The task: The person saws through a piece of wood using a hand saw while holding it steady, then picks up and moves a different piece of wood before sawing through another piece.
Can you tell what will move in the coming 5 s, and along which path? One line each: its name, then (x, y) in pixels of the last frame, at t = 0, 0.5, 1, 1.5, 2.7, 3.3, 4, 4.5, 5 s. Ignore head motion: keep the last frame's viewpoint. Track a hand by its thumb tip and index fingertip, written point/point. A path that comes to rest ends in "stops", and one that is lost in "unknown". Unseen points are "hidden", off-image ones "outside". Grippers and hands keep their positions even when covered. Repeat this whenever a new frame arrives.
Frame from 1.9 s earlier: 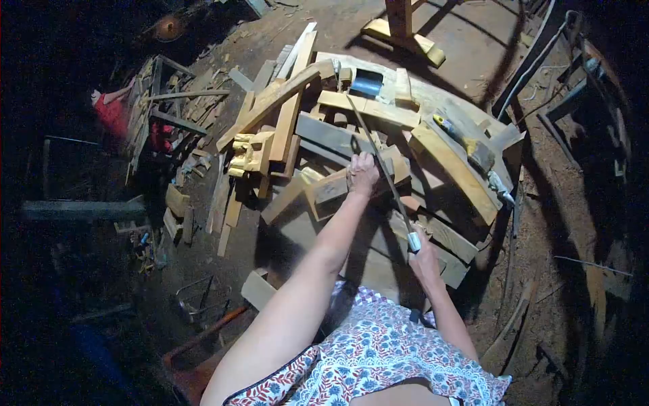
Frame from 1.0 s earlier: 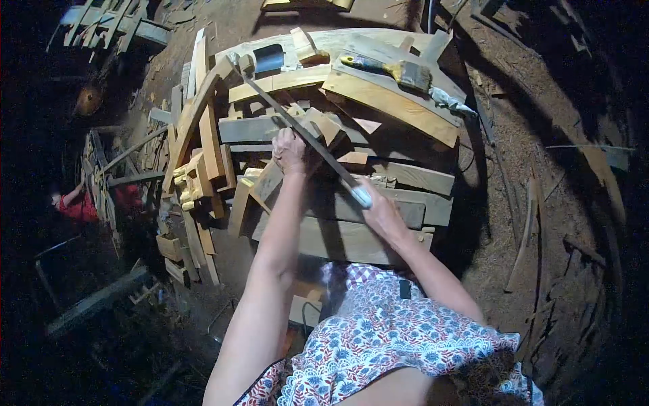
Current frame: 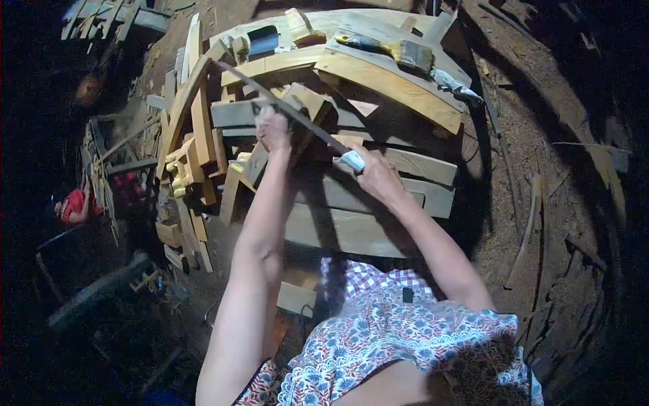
hand saw: (295, 115) (290, 111) (296, 114) (295, 112) (300, 114) (296, 113) (313, 131) (313, 138) (285, 116)
short grey wooden block: (261, 152) (261, 152) (266, 148) (266, 148) (260, 147) (274, 135) (285, 143) (270, 157) (266, 158)
left hand: (282, 111)/(280, 113) (278, 109)/(275, 114) (280, 107)/(280, 111) (281, 105)/(279, 106) (273, 99)/(267, 102) (296, 145)/(261, 118) (294, 130)/(280, 115) (291, 115)/(287, 121) (299, 122)/(292, 124)
right hand: (362, 171)/(352, 146) (357, 167)/(346, 141) (353, 181)/(347, 154) (351, 185)/(347, 156) (358, 177)/(350, 152) (365, 177)/(353, 147) (373, 212)/(367, 180) (367, 199)/(358, 168) (341, 172)/(328, 144)

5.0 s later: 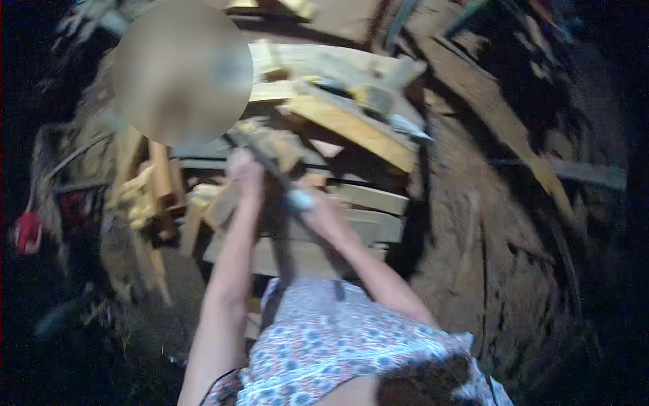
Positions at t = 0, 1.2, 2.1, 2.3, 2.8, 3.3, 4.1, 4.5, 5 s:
hand saw: (260, 156) (255, 147) (263, 154) (258, 150) (256, 147) (255, 147) (261, 154) (279, 173) (258, 149)
short grey wooden block: (230, 193) (236, 190) (242, 185) (242, 185) (242, 185) (232, 190) stops
left hand: (265, 159)/(258, 160) (257, 153)/(251, 152) (176, 87)/(172, 61) (147, 26)/(143, 6) (243, 162)/(236, 169) (255, 156)/(248, 152) stops
right hand: (312, 211)/(300, 185) (302, 213)/(300, 187) (309, 215)/(301, 186) (309, 215)/(299, 186) (308, 215)/(302, 185) (308, 213)/(304, 188) (317, 224)/(311, 197) (335, 244)/(329, 215) (306, 217)/(304, 193)

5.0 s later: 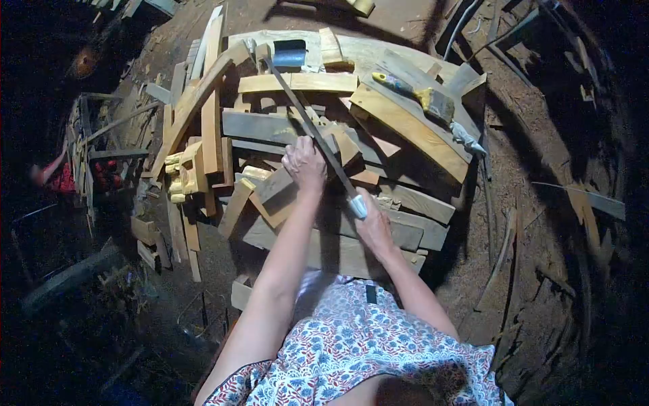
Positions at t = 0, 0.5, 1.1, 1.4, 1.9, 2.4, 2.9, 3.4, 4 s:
hand saw: (318, 139) (338, 168) (341, 169) (350, 180) (345, 176) (343, 172) (341, 171) (328, 142) (346, 172)
right hand: (359, 214)/(360, 190) (374, 240)/(377, 215) (385, 248)/(388, 223) (395, 254)/(396, 228) (393, 252)/(392, 226) (389, 246)/(389, 222) (386, 247)/(385, 222) (363, 216)/(370, 191) (382, 252)/(387, 227)

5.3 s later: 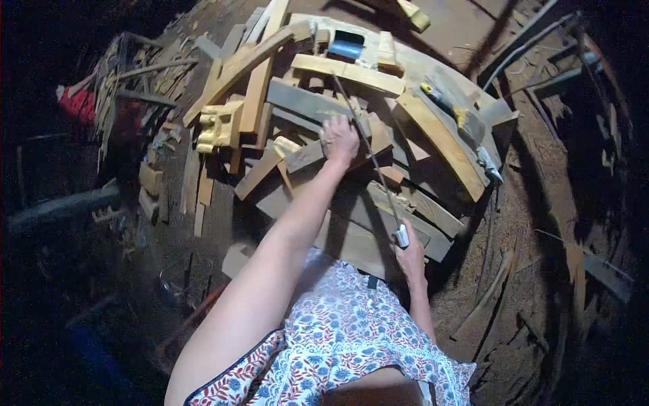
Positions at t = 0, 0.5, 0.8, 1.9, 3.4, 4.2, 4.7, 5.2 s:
hand saw: (374, 160) (374, 157) (372, 156) (369, 153) (378, 177) (363, 131) (378, 180) (379, 161)
right hand: (393, 244)/(405, 219) (392, 241)/(404, 219) (387, 242)/(407, 214) (394, 231)/(399, 204) (396, 256)/(402, 232) (382, 208)/(390, 184) (395, 266)/(404, 243) (403, 245)/(407, 218)

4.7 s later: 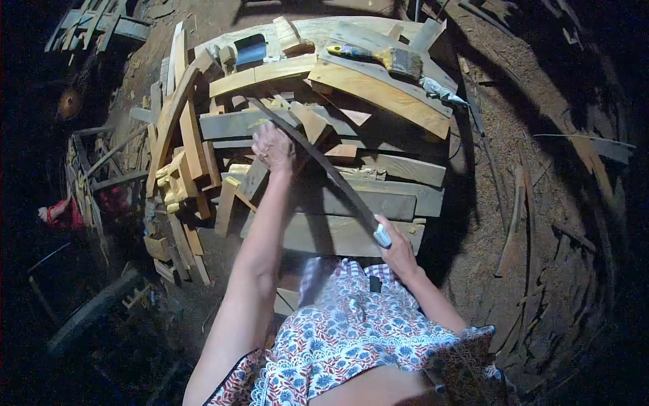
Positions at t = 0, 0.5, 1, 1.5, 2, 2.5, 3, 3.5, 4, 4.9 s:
hand saw: (327, 165) (312, 149) (321, 155) (297, 137) (288, 131) (302, 145) (338, 174) (324, 166) (321, 165) (312, 152)
right hand: (384, 244)/(381, 218) (378, 221)/(368, 192) (388, 228)/(380, 202) (363, 199)/(352, 174) (360, 198)/(346, 174) (367, 214)/(356, 187) (403, 243)/(395, 217) (387, 232)/(375, 204) (380, 234)/(371, 204) (380, 222)/(368, 196)

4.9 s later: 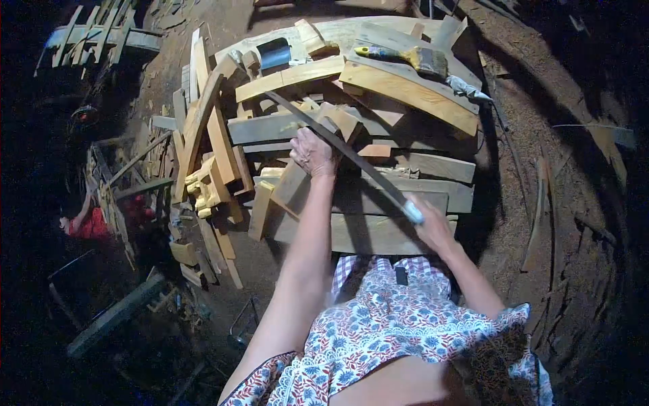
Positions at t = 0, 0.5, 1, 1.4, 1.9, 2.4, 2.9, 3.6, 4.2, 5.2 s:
hand saw: (349, 153) (337, 144) (414, 186) (417, 111) (428, 152) (392, 163) (347, 156) (352, 165) (346, 161) (360, 165)
short grey wooden block: (298, 170) (300, 171) (296, 165) (308, 156) (310, 167) (300, 158) (293, 163) (294, 161) (294, 163) hidden
left hand: (320, 133)/(310, 133) (322, 134)/(313, 137) (312, 127)/(306, 131) (317, 163)/(298, 152) (320, 170)/(303, 154) (309, 164)/(298, 145) (315, 129)/(311, 129) stops
right hand: (417, 220)/(405, 194) (404, 211)/(394, 185) (430, 229)/(429, 204) (456, 245)/(463, 216) (424, 269)/(439, 250) (410, 263)/(420, 243) (395, 227)/(396, 205) (400, 232)/(400, 211) (396, 234)/(394, 206) (397, 227)/(398, 200)

